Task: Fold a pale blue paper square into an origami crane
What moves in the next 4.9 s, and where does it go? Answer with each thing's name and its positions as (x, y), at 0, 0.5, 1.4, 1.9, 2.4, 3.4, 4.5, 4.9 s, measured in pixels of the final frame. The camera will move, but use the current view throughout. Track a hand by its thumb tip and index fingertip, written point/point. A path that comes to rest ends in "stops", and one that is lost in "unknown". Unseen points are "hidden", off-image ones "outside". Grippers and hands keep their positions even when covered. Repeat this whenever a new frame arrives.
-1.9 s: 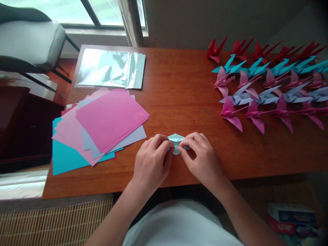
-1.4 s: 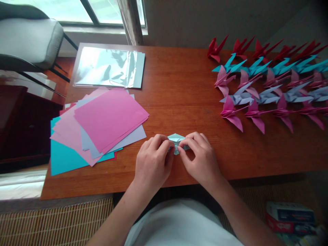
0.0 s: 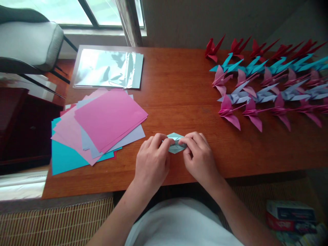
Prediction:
left hand: (164, 148)/(173, 144) (166, 147)/(173, 144) (164, 147)/(173, 144) (157, 151)/(165, 148) (151, 153)/(157, 145) (174, 154)/(180, 146) (176, 153)/(178, 150) (176, 150)/(179, 150)
right hand: (189, 148)/(179, 146) (179, 146)/(178, 147) (188, 147)/(180, 147) (184, 148)/(177, 141) (189, 144)/(182, 142) (187, 147)/(181, 144) (185, 150)/(181, 151) (184, 149)/(182, 151)

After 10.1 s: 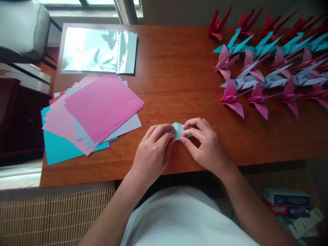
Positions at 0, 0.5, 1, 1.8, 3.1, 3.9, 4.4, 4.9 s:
pale blue folded origami paper: (178, 131) (177, 130) (178, 130) (179, 131) (174, 131) (174, 133) stops
left hand: (174, 140)/(177, 140) (174, 136)/(175, 139) (174, 135)/(176, 139) (174, 136)/(178, 138) (177, 160)/(183, 142) (164, 147)/(171, 134) (167, 150)/(173, 140) (167, 146)/(171, 144)
right hand: (183, 137)/(183, 140) (183, 135)/(182, 138) (183, 135)/(182, 137) (194, 136)/(181, 135) (182, 136)/(174, 126) (181, 148)/(171, 141) (179, 144)/(172, 140) (179, 143)/(174, 142)

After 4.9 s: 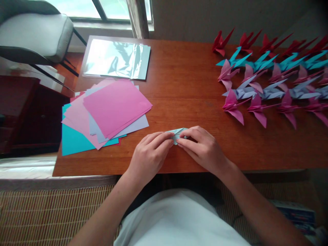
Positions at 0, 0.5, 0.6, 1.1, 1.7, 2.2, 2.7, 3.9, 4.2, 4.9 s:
left hand: (171, 145)/(175, 144) (170, 141)/(174, 141) (171, 140)/(174, 142) (171, 139)/(174, 140) (170, 144)/(173, 144) (168, 144)/(171, 143) (170, 144)/(171, 140) (172, 139)/(172, 141) stops
right hand: (182, 143)/(177, 142) (180, 138)/(178, 140) (181, 138)/(178, 141) (180, 138)/(179, 141) (184, 140)/(181, 142) (184, 138)/(181, 142) (184, 138)/(182, 142) (179, 136)/(181, 140) stops

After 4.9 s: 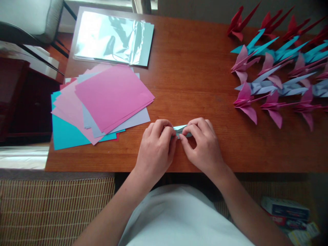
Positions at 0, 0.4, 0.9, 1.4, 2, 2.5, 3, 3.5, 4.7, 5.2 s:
pale blue folded origami paper: (179, 131) (180, 131) (179, 131) (177, 132) (178, 132) (177, 135) (187, 129) (189, 129) (177, 120) (185, 124)
left hand: (175, 136)/(175, 137) (174, 135)/(175, 137) (170, 137)/(176, 137) (165, 141)/(176, 133) (178, 156)/(178, 138) (166, 147)/(169, 129) (192, 139)/(192, 142) (192, 139)/(192, 142) (180, 136)/(184, 137) (192, 141)/(194, 142)
right hand: (183, 134)/(184, 138) (194, 137)/(183, 134) (185, 134)/(183, 134) (185, 134)/(183, 135) (182, 129)/(179, 124) (185, 135)/(185, 135) (195, 135)/(193, 130) (193, 133)/(191, 131) (186, 134)/(178, 126) (189, 139)/(189, 131)

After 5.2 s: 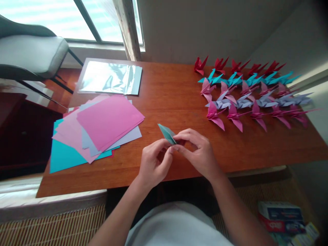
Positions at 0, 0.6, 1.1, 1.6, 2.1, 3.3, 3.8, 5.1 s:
pale blue folded origami paper: (169, 136) (172, 139) (179, 148) (183, 145) (183, 143) (180, 146) (182, 149) (178, 150)
left hand: (176, 148)/(179, 150) (173, 150)/(178, 152) (173, 151)/(175, 139) (176, 153)/(180, 148) (175, 151)/(178, 150) (180, 152)/(177, 152) (182, 154)/(178, 156) (180, 151)/(175, 153)
right hand: (173, 147)/(173, 141) (180, 142)/(175, 142) (185, 147)/(180, 146) (182, 149)/(181, 146) (181, 149)/(180, 147) (179, 150)/(179, 148) (179, 146)/(182, 147) (178, 136)/(180, 137)

